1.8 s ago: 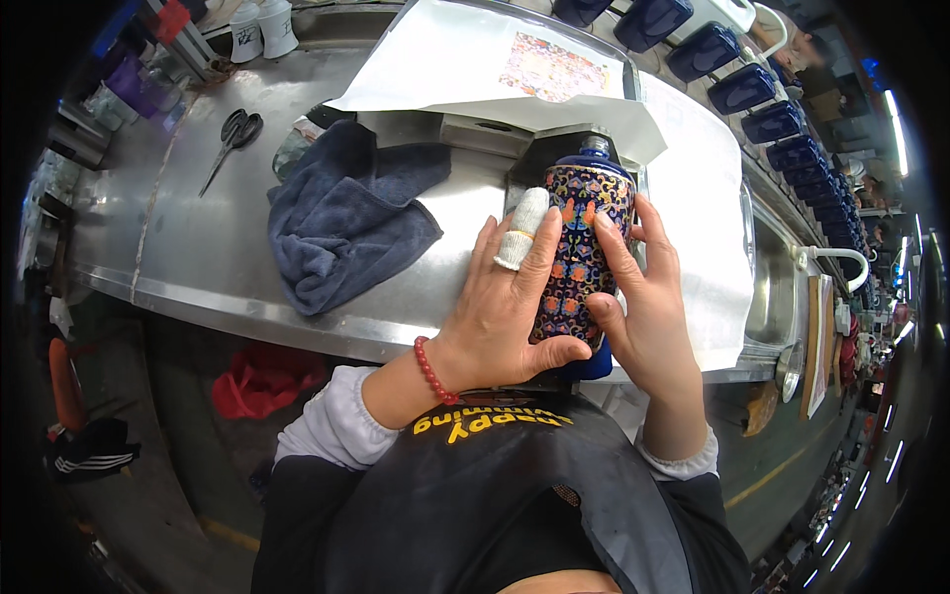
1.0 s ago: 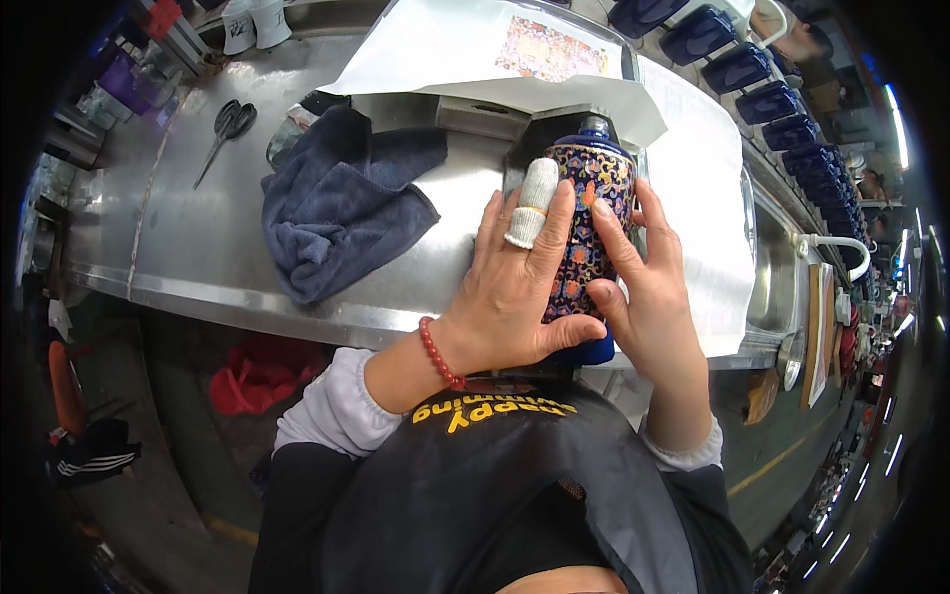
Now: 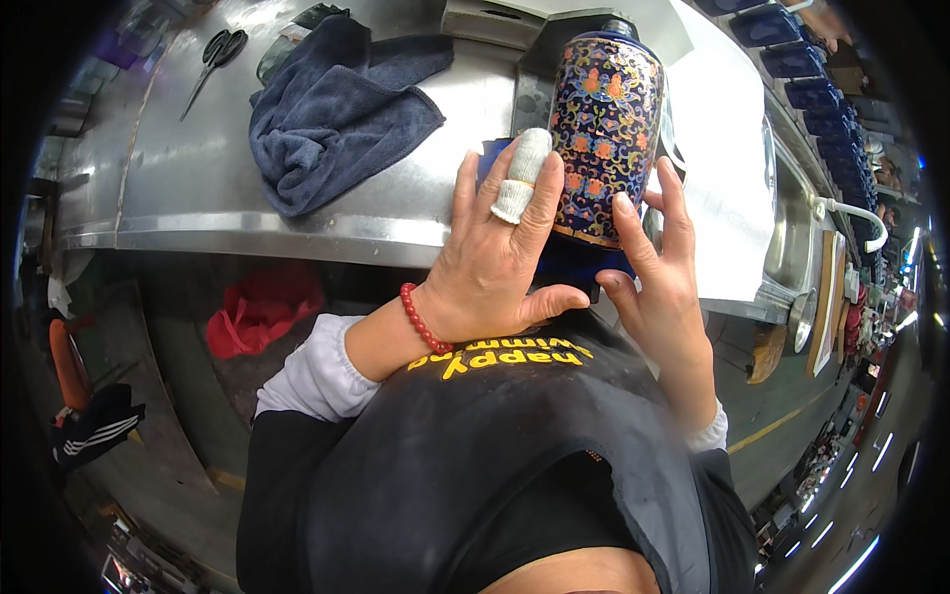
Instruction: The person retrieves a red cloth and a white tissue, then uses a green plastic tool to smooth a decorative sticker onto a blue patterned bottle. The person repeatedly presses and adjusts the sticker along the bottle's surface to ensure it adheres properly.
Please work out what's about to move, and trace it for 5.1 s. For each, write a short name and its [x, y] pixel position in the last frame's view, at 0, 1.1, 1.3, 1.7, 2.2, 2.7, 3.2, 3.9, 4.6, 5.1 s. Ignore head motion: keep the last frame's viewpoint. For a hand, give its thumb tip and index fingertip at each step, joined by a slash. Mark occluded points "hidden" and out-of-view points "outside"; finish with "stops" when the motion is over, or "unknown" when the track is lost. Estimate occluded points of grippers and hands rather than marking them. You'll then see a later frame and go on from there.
green plastic scraper: hidden hidden hidden [685, 244] [663, 234] [656, 231] [649, 228] [665, 241] [663, 253] [668, 256]
left hand: [590, 314]/[557, 154] [592, 311]/[565, 160] [593, 310]/[567, 162] [553, 257]/[559, 208] [557, 269]/[564, 219] [542, 240]/[548, 207] [542, 240]/[549, 208] [563, 223]/[560, 197] [553, 233]/[538, 185] [550, 243]/[537, 198]
right hand: [589, 271]/[601, 199] [596, 272]/[603, 196] [591, 274]/[602, 199] [686, 246]/[711, 203] [658, 242]/[658, 195] [653, 240]/[650, 193] [646, 237]/[642, 192] [664, 246]/[671, 204] [659, 261]/[677, 220] [664, 266]/[685, 227]

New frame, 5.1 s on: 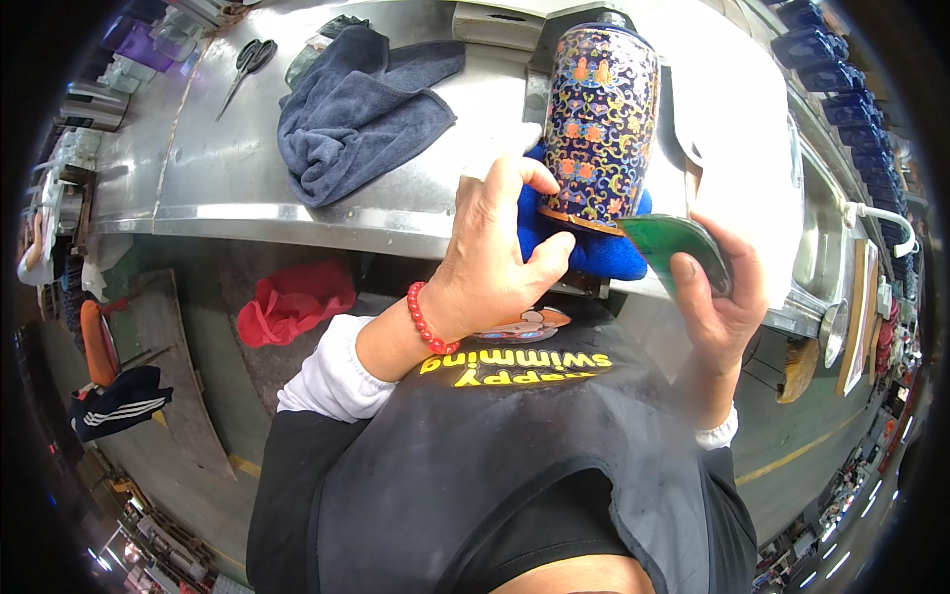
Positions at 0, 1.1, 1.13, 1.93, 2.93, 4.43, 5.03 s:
green plastic scraper: [677, 247] [598, 271] [598, 270] [621, 273] [628, 277] [621, 257] [634, 254]
left hand: [557, 234]/[541, 189] [532, 240]/[539, 215] [532, 240]/[539, 215] [554, 262]/[565, 215] [578, 228]/[571, 215] [557, 231]/[575, 212] [544, 242]/[578, 218]
right hand: [673, 257]/[693, 216] [591, 321]/[582, 295] [592, 321]/[583, 294] [618, 308]/[612, 294] [631, 304]/[638, 296] [620, 301]/[622, 276] [629, 301]/[628, 276]

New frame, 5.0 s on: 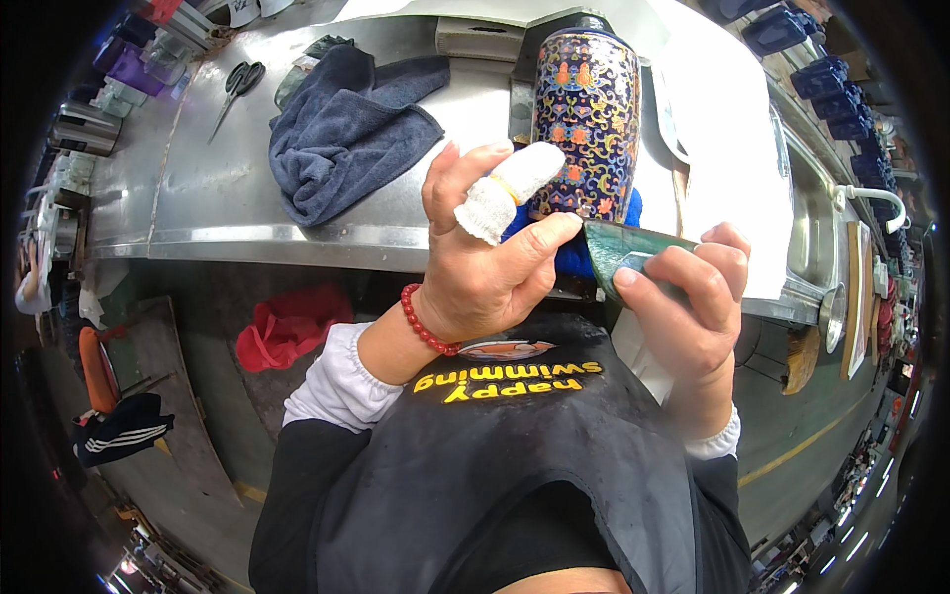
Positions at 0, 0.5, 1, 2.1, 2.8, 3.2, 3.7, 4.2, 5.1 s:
green plastic scraper: [626, 252] [627, 246] [635, 251] [646, 250] [616, 252] [612, 252] [611, 253] [616, 255] [631, 244]
left hand: [537, 247]/[569, 221] [538, 240]/[564, 215] [552, 247]/[581, 222] [564, 220]/[559, 193] [565, 212]/[556, 188] [564, 202]/[553, 179] [569, 202]/[557, 175] [562, 195]/[556, 173] [557, 228]/[547, 184]
right hand: [625, 300]/[622, 274] [628, 299]/[623, 267] [639, 286]/[644, 265] [640, 258]/[653, 225] [635, 292]/[634, 264] [632, 293]/[630, 265] [630, 293]/[628, 268] [627, 304]/[630, 274] [639, 298]/[634, 262]

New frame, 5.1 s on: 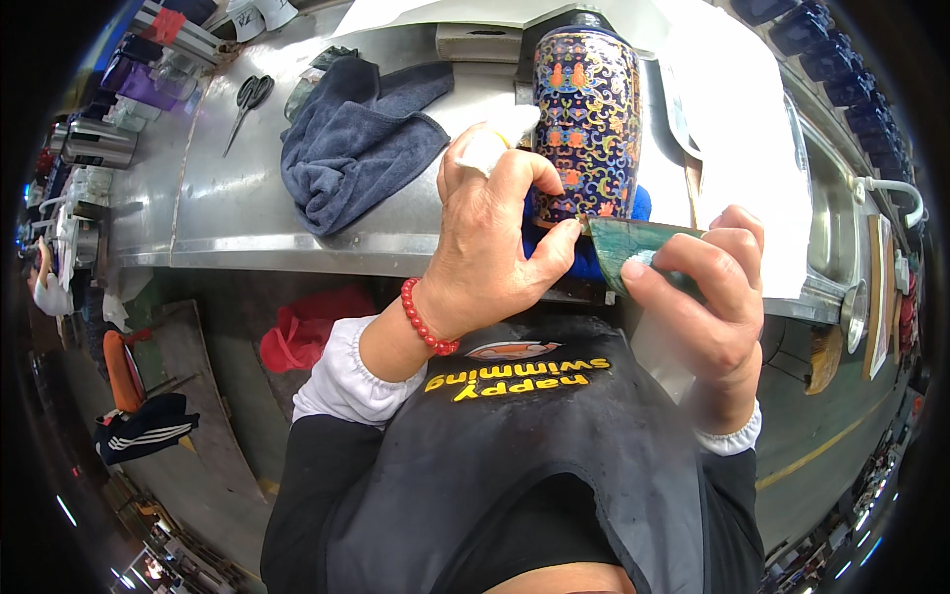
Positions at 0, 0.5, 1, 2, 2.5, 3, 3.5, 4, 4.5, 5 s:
green plastic scraper: [634, 248] [635, 249] [632, 247] [616, 255] [620, 255] [623, 256] [622, 255] [624, 257] [659, 271] [644, 260]
left hand: [562, 232]/[548, 189] [564, 231]/[547, 189] [564, 230]/[547, 189] [559, 222]/[545, 190] [562, 223]/[548, 191] [563, 208]/[558, 176] [567, 209]/[563, 180] unknown
right hand: [645, 303]/[636, 268] [648, 304]/[636, 267] [643, 303]/[633, 268] [629, 312]/[615, 280] [626, 304]/[619, 280] [630, 308]/[626, 279] [630, 306]/[628, 279] [631, 308]/[631, 278] [653, 282]/[668, 248] [648, 260]/[658, 219]

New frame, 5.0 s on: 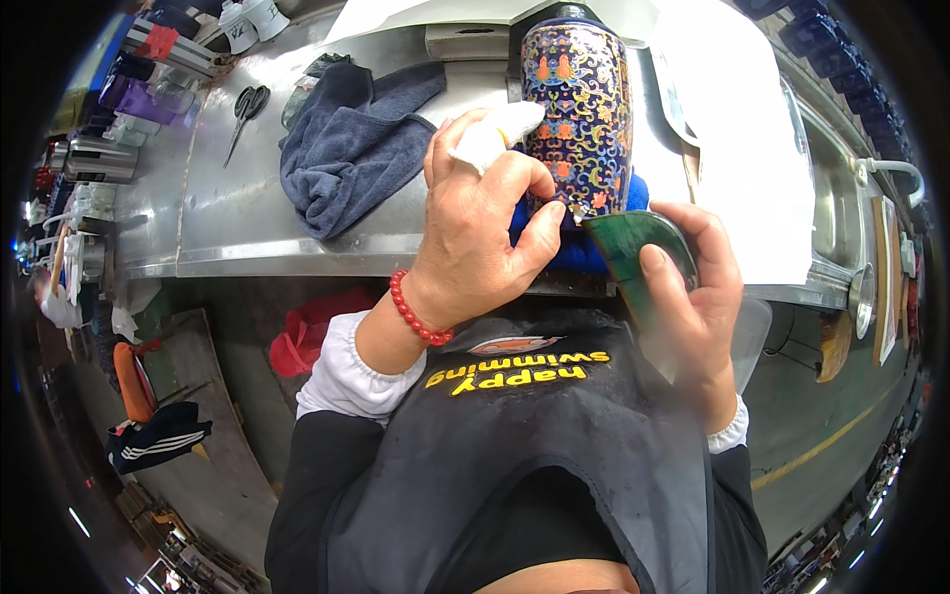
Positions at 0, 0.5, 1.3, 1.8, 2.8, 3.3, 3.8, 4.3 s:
green plastic scraper: [641, 249] [634, 244] [652, 248] [666, 243] [635, 226] [626, 226] [651, 226] [646, 224]
left hand: [551, 212]/[538, 192] [574, 239]/[548, 206] [566, 221]/[550, 212] [588, 215]/[571, 201] [579, 197]/[579, 170] [582, 185]/[571, 155] [578, 185]/[566, 158] [568, 186]/[561, 161]
right hand: [646, 249]/[654, 208] [634, 250]/[642, 206] [658, 260]/[670, 214] [673, 254]/[683, 210] [650, 265]/[647, 233] [643, 267]/[646, 231] [646, 238]/[657, 204] [641, 231]/[652, 204]

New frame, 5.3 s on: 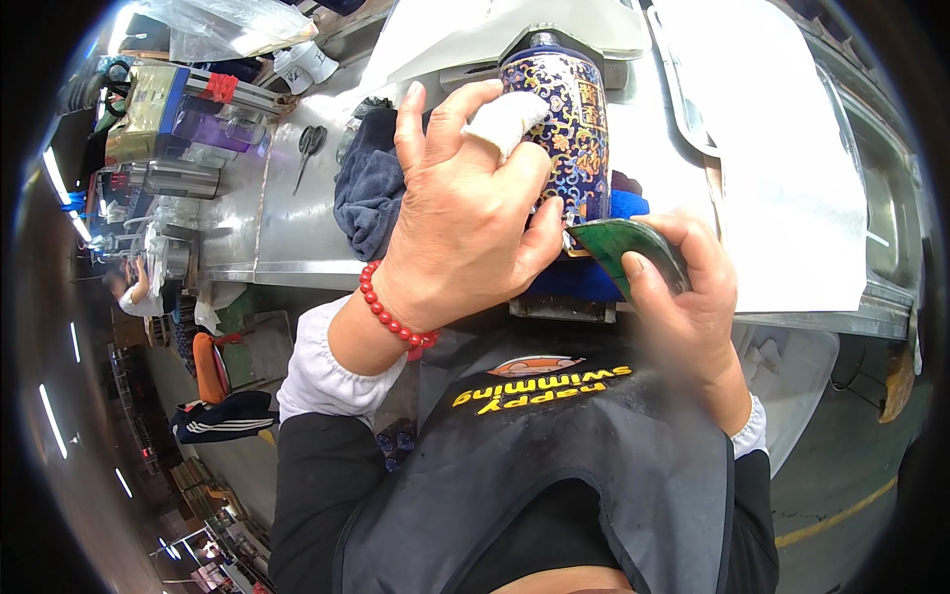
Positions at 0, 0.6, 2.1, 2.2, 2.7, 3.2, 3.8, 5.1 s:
green plastic scraper: [628, 249] [608, 235] [596, 275] [641, 276] hidden hidden hidden hidden
left hand: [548, 207]/[532, 183] [523, 204]/[511, 184] [547, 253]/[537, 201] [565, 284]/[558, 217] [556, 289]/[535, 203] [559, 312]/[540, 231] [551, 308]/[545, 238] [553, 317]/[529, 197]
right hand: [627, 258]/[634, 229] [626, 288]/[611, 252] [620, 293]/[611, 255] [647, 290]/[644, 243] [607, 265]/[567, 202] [617, 300]/[568, 242] [616, 293]/[563, 238] [601, 247]/[592, 166]

